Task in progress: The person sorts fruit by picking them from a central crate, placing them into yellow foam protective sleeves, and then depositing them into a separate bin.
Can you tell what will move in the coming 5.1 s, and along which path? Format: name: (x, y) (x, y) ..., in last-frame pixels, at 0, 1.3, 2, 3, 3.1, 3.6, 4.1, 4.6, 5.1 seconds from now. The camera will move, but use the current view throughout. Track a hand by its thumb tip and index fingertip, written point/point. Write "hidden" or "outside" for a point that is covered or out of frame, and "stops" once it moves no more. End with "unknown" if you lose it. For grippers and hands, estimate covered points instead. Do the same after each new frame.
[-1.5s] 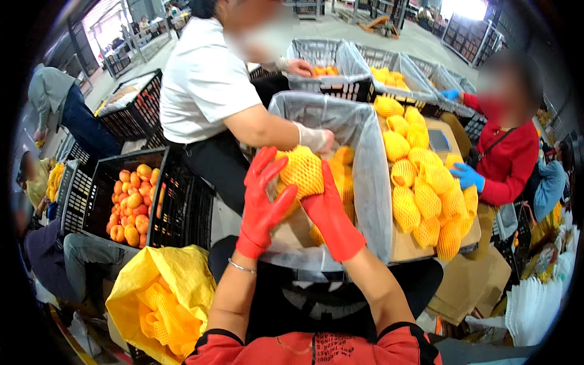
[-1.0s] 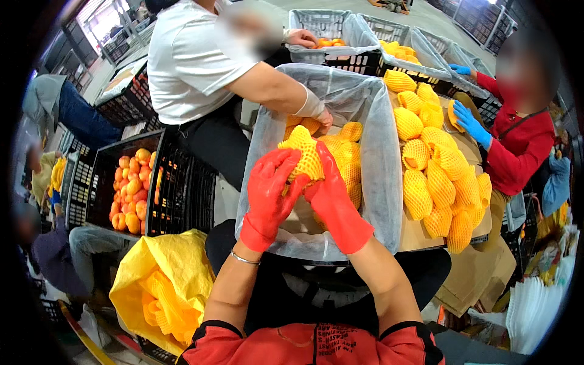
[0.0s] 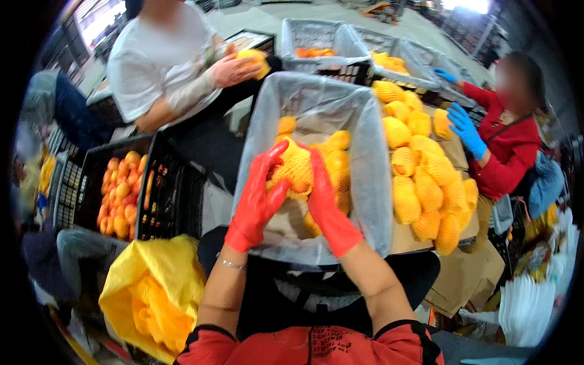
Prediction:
fruit in yellow foam net: (293, 167) (283, 182) (325, 159) hidden hidden hidden hidden hidden hidden
fruit in yellow foam net: (312, 224) (312, 224) (312, 224) (312, 224) (312, 224) (308, 220) (321, 223) (281, 164) (296, 170)
left hand: (289, 182)/(288, 151) (268, 175)/(268, 172) (286, 182)/(306, 165) (287, 201)/(290, 183) (279, 195)/(279, 174) (269, 175)/(270, 157) (298, 183)/(300, 164) (295, 187)/(278, 144) (306, 187)/(288, 148)
right hand: (313, 158)/(297, 147) (306, 156)/(279, 159) (345, 153)/(335, 141) (470, 166)/(469, 164) (459, 149)/(460, 147) (308, 222)/(302, 216) (321, 231)/(311, 220) (299, 151)/(289, 145) (312, 151)/(295, 135)

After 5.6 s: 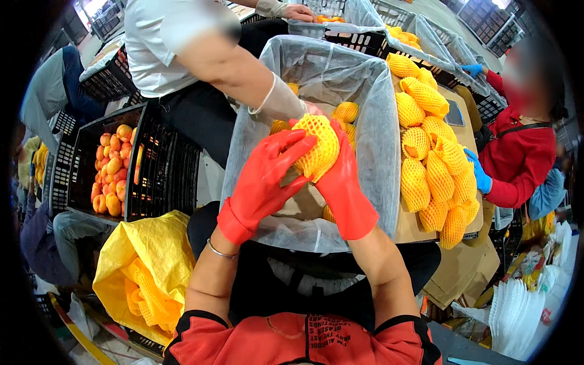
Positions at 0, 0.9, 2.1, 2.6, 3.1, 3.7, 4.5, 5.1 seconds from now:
fruit in yellow foam net: (316, 146) (304, 159) (321, 130) (492, 186) hidden hidden hidden hidden
fruit in yellow foam net: hidden hidden hidden (350, 184) (350, 184) (324, 168) (283, 143) (300, 148)
left hand: (307, 177)/(316, 144) (300, 189)/(324, 147) (290, 164)/(309, 129) (294, 189)/(305, 172) (282, 185)/(284, 167) (292, 157)/(295, 140) (288, 160)/(280, 129) (302, 173)/(304, 138)
right hand: (328, 126)/(306, 114) (327, 134)/(310, 118) (335, 121)/(329, 103) (484, 184)/(497, 181) (478, 159)/(481, 155) (312, 167)/(311, 156) (295, 138)/(298, 126) (330, 127)/(303, 120)

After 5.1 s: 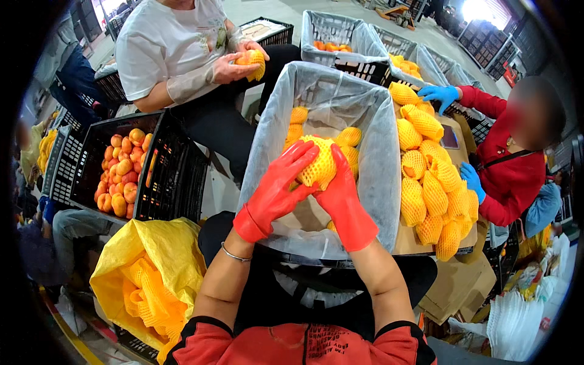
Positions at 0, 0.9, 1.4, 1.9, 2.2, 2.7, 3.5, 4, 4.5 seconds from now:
fruit in yellow foam net: (316, 162) (306, 175) (317, 163) (304, 178) (323, 169) (414, 177) (452, 156) hidden hidden
left hand: (315, 186)/(319, 154) (301, 181)/(303, 151) (317, 184)/(304, 134) (282, 160)/(286, 155) (305, 185)/(316, 166) (309, 195)/(324, 190) (302, 198)/(311, 190) (301, 172)/(308, 161) (325, 185)/(331, 172)
right hand: (339, 147)/(316, 140) (329, 154)/(304, 150) (344, 150)/(318, 137) (326, 158)/(302, 151) (341, 153)/(316, 148) (408, 168)/(419, 153) (454, 155)/(449, 142) (384, 155)/(378, 140) (330, 196)/(330, 183)

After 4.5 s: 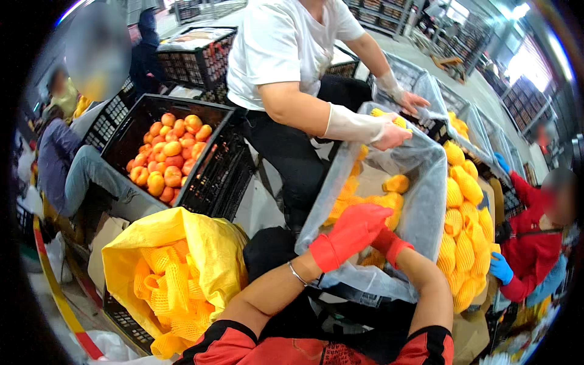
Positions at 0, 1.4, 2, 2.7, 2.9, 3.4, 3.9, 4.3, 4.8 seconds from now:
fruit in yellow foam net: hidden (389, 210) (369, 213) (387, 211) (380, 216) (389, 205) (376, 214) (466, 236) (502, 255)
left hand: (383, 224)/(391, 214) (379, 228)/(394, 202) (352, 206)/(363, 194) (381, 230)/(399, 199) (379, 236)/(396, 200) (378, 217)/(387, 188) (364, 213)/(369, 196) (366, 220)/(385, 204) (350, 225)/(358, 215)
right hand: (369, 233)/(370, 221) (401, 196)/(384, 186) (387, 200)/(371, 191) (399, 196)/(384, 187) (403, 200)/(392, 184) (404, 191)/(382, 177) (394, 197)/(373, 191) (479, 235)/(469, 207) (500, 250)/(507, 251)

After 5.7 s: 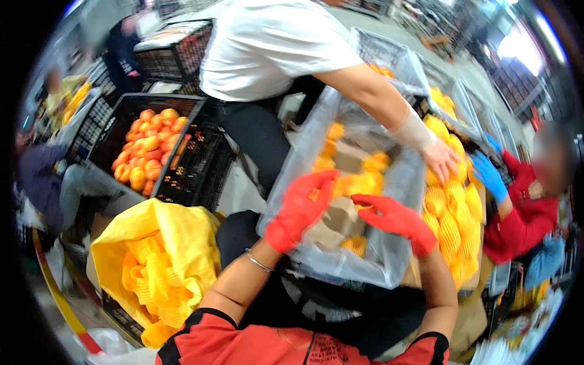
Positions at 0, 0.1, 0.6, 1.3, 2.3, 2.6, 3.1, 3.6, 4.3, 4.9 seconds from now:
fruit in yellow foam net: (367, 185) (360, 186) (343, 187) (349, 167) (342, 189) (341, 184) (335, 183) (340, 183) (431, 224) (477, 232)
left hand: (331, 185)/(337, 175) (342, 188)/(347, 179) (351, 206)/(356, 192) (352, 201)/(349, 161) (329, 192)/(334, 177) (347, 215)/(360, 175) (324, 197)/(334, 174) (347, 207)/(350, 169) (340, 213)/(351, 178) (319, 197)/(328, 181)
right hand: (367, 213)/(362, 197) (344, 191)/(346, 176) (339, 195)/(345, 185) (372, 163)/(360, 156) (368, 169)/(340, 158) (365, 172)/(358, 153) (363, 170)/(333, 162) (360, 165)/(335, 158) (420, 235)/(453, 208) (472, 239)/(488, 234)

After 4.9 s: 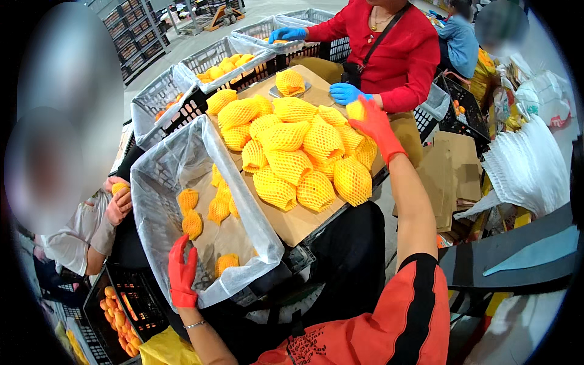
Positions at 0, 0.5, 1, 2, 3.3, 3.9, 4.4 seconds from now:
fruit in yellow foam net: (227, 265) (227, 265) (216, 254) (187, 222) (183, 229) (195, 235) (183, 223)
left hand: (200, 247)/(193, 233) (173, 241)/(160, 231) (172, 243)/(163, 233) (196, 240)/(172, 222) (195, 248)/(165, 220) (181, 241)/(181, 233) (187, 246)/(177, 227)
right hand: (359, 121)/(370, 99) (312, 118)/(305, 105) (241, 253)/(224, 254) (195, 193)/(183, 200) (195, 207)/(191, 195) (191, 214)/(184, 214) (190, 207)/(179, 211)

